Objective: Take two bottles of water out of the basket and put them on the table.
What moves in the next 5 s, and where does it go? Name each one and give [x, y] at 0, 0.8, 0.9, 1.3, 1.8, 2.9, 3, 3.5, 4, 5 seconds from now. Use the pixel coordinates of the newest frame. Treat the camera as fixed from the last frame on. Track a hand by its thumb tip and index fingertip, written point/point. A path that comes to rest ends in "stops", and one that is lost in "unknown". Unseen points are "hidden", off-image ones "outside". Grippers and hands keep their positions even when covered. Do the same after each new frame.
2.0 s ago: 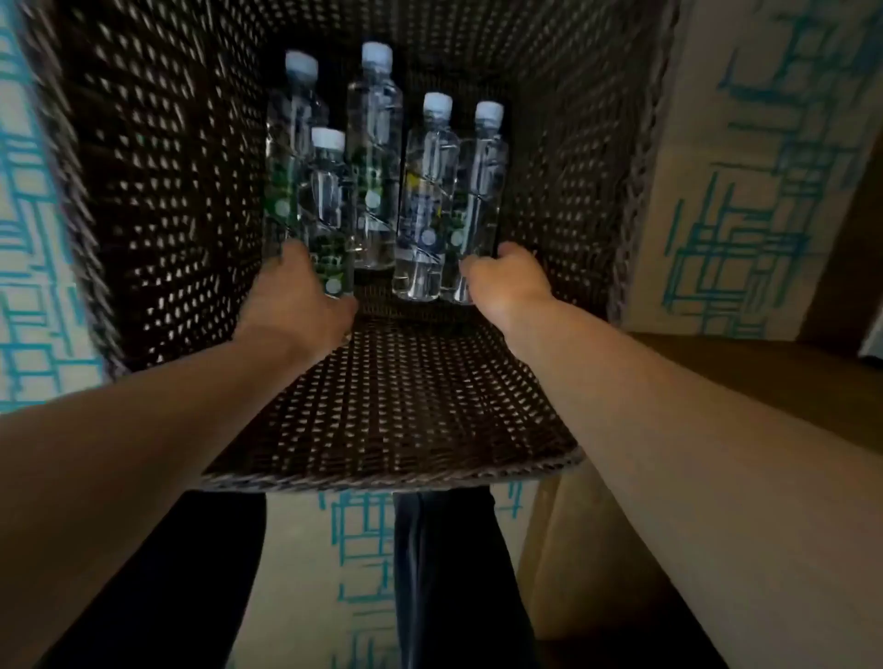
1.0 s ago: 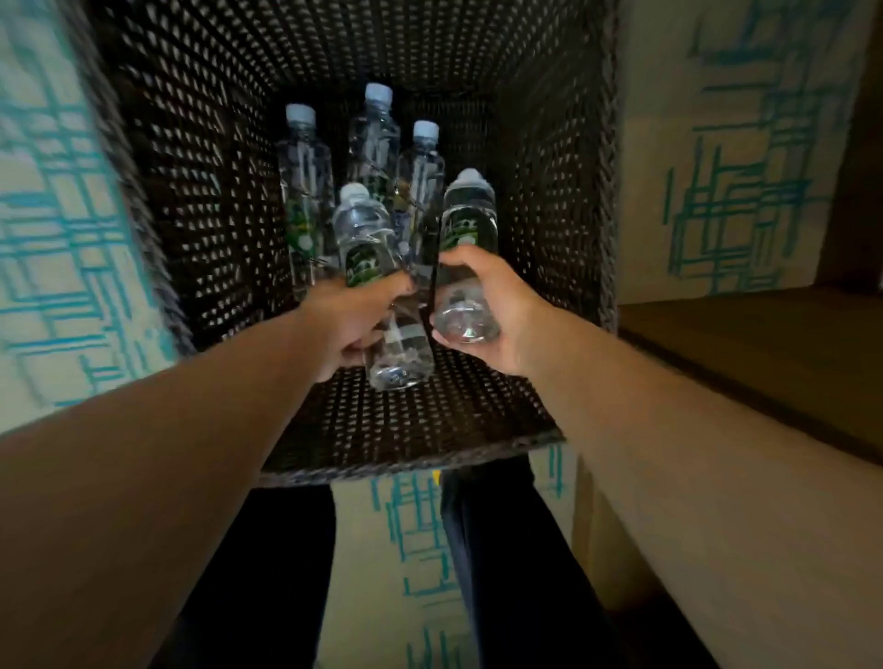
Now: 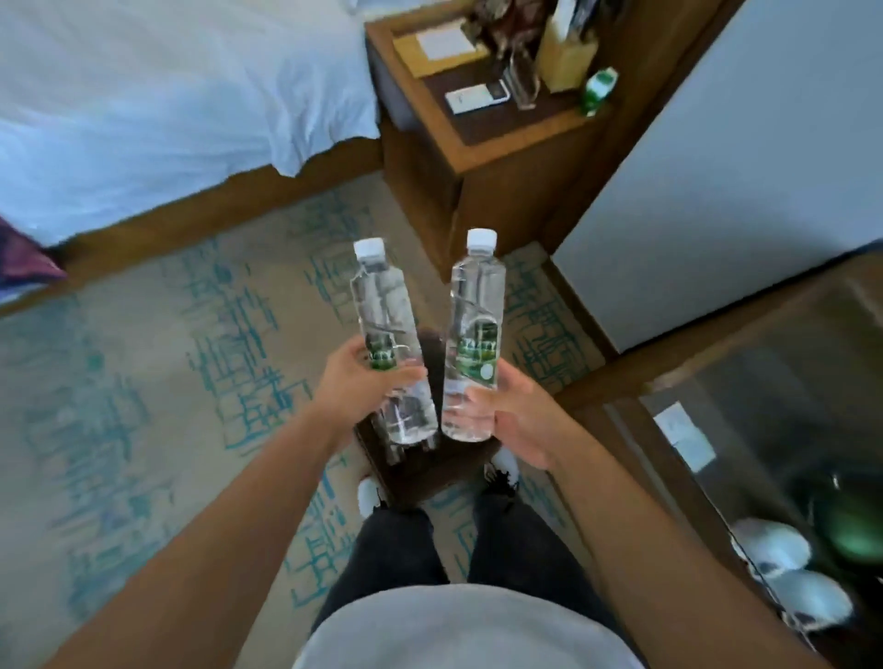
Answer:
green-label water bottle: [393, 345] [830, 418] [839, 431] [817, 435] [808, 436] [825, 443] stops
green-label water bottle: [473, 339] outside outside outside outside outside stops
left hand: [424, 378]/[403, 352] [880, 479]/[870, 411] outside/[871, 422] [854, 481]/[847, 429] [847, 480]/[833, 430] [445, 445]/[433, 452] [404, 471]/[387, 474] [410, 489]/[398, 500] [421, 429]/[411, 432] [425, 427]/[417, 431]
right hand: [458, 401]/[454, 363] outside outside outside [879, 541]/outside [535, 471]/[544, 472] [496, 476]/[507, 477] [459, 449]/[470, 448] [436, 411]/[449, 413] [424, 420]/[430, 425]

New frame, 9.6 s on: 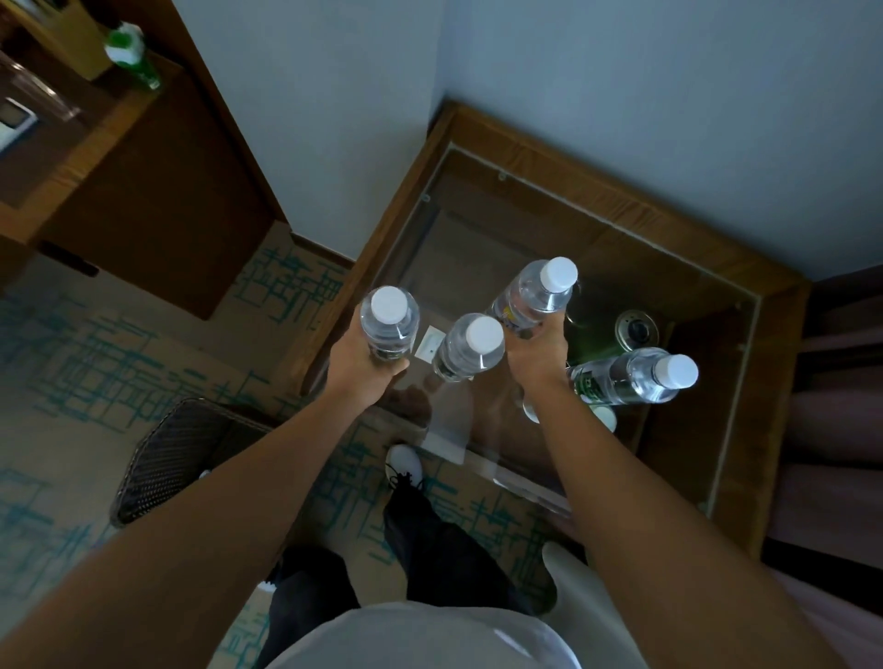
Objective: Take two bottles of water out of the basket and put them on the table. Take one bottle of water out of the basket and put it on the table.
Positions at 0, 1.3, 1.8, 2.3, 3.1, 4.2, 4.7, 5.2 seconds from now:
water bottle with colorful green label: [233, 499] [233, 499] [233, 499] [233, 499] [226, 490] [49, 537] outside outside
left hand: [407, 362]/[384, 324] [118, 578]/[105, 596] outside [130, 562]/[126, 566] [256, 491]/[241, 508] [118, 562]/[102, 542] outside outside
right hand: [492, 324]/[539, 297] [236, 540]/[255, 562] [50, 600]/[85, 591] [142, 472]/[143, 477] [227, 493]/[236, 485] [55, 539]/[66, 521] outside outside

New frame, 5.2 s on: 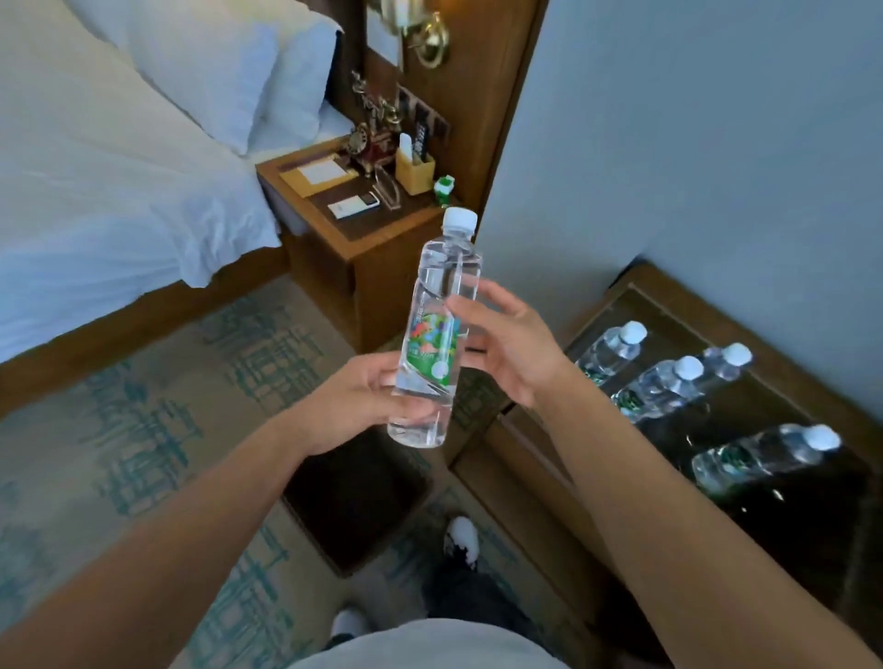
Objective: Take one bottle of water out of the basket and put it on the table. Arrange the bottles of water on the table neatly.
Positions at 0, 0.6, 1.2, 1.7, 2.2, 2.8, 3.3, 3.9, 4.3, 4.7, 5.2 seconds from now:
water bottle with colorful green label: [436, 330] [625, 423] [748, 497] [732, 480] [734, 481] [747, 489] [744, 489] [737, 484] stops
left hand: [427, 414]/[441, 377] [623, 490]/[629, 449] [750, 541]/[746, 502] [747, 518]/[738, 471] [741, 511]/[742, 470] [757, 484]/[759, 464] [758, 480]/[770, 465] [591, 431]/[568, 411] [574, 411]/[547, 384] [593, 417]/[549, 378] [596, 407]/[547, 378]
right hand: [445, 305]/[447, 284] [654, 398]/[657, 378] [775, 487]/[797, 469] [755, 486]/[769, 462] [755, 486]/[771, 466] [764, 483]/[788, 467] [772, 492]/[800, 469] [783, 414]/[783, 397] [693, 329]/[683, 307] [613, 355]/[584, 335] [606, 356]/[595, 328]

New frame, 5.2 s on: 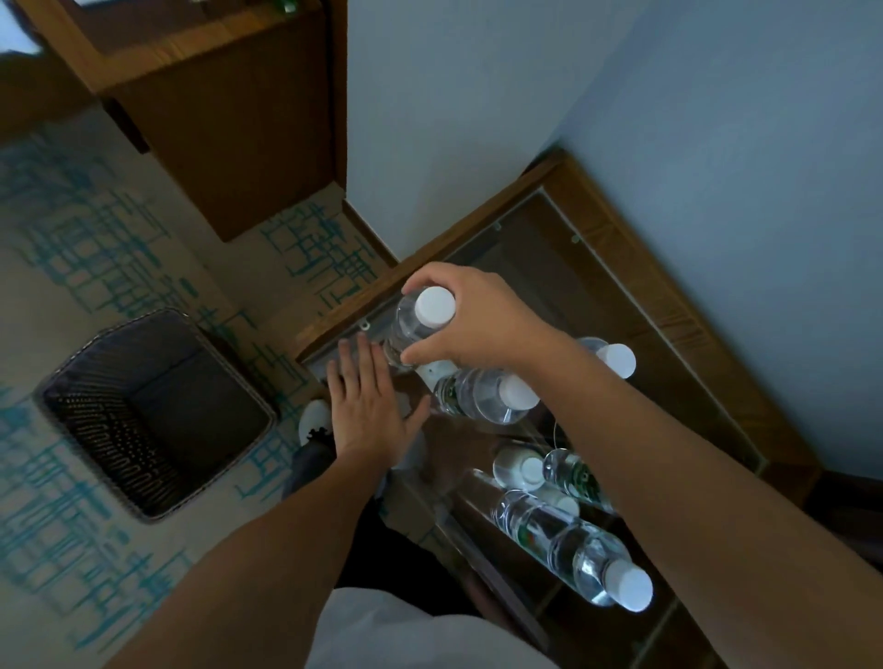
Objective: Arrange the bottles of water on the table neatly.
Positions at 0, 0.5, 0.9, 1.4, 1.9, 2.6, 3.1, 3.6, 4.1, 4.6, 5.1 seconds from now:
green-label water bottle: [418, 326] [460, 287] [548, 218] [581, 192] [583, 164] [594, 156] stops
blue-and-yellow-label water bottle: [602, 359] [602, 359] [602, 359] [602, 359] [602, 359] [602, 359] [602, 359] [589, 347] [616, 276] [651, 201] [648, 190]
left hand: [429, 390]/[368, 339] [432, 381]/[370, 339] [430, 383]/[372, 343] [428, 384]/[371, 343] [429, 384]/[373, 344] [431, 363]/[416, 328] [451, 344]/[452, 302] [451, 349]/[446, 309] stops
right hand: [401, 352]/[403, 291] [463, 301]/[464, 249] [545, 215]/[576, 178] [577, 189]/[614, 153] [576, 160]/[616, 121] [596, 178]/[632, 147] [620, 389]/[595, 335] [573, 376]/[583, 324] [598, 303]/[617, 260] [630, 225]/[651, 181] [622, 219]/[640, 178]

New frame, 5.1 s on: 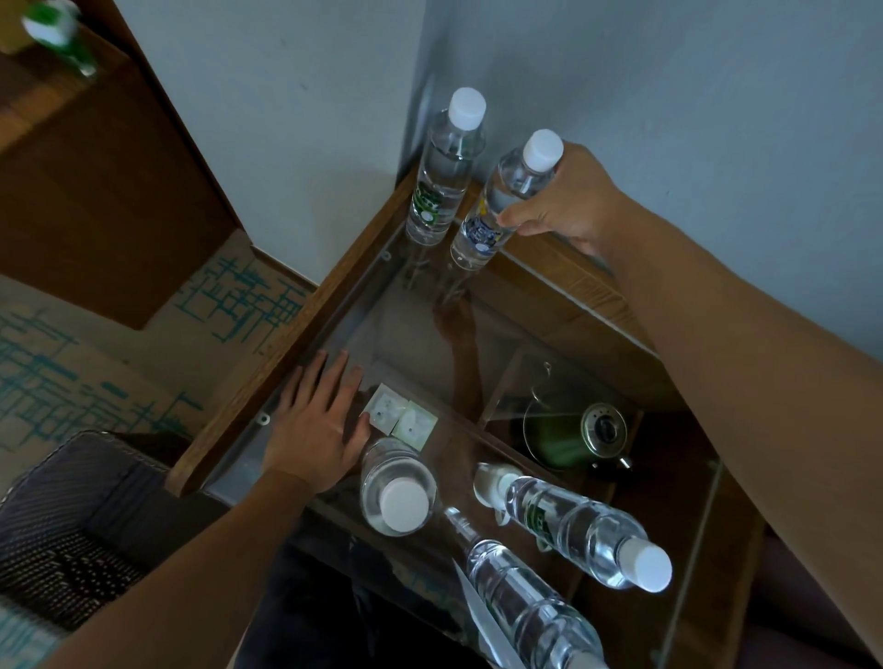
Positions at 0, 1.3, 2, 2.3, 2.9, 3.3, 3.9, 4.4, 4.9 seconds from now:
green-label water bottle: [397, 487] [397, 487] [397, 487] [395, 472] [425, 363] [433, 258] [411, 220] [407, 217] [410, 212]
blue-and-yellow-label water bottle: [505, 201] [483, 212] stops
right hand: [500, 228]/[509, 173] [505, 263]/[530, 226] [418, 565]/[344, 467] [402, 526]/[368, 446] [452, 394]/[414, 330] [455, 278]/[422, 212] [433, 238]/[403, 169] [406, 199]/[424, 154] [428, 203]/[416, 147]

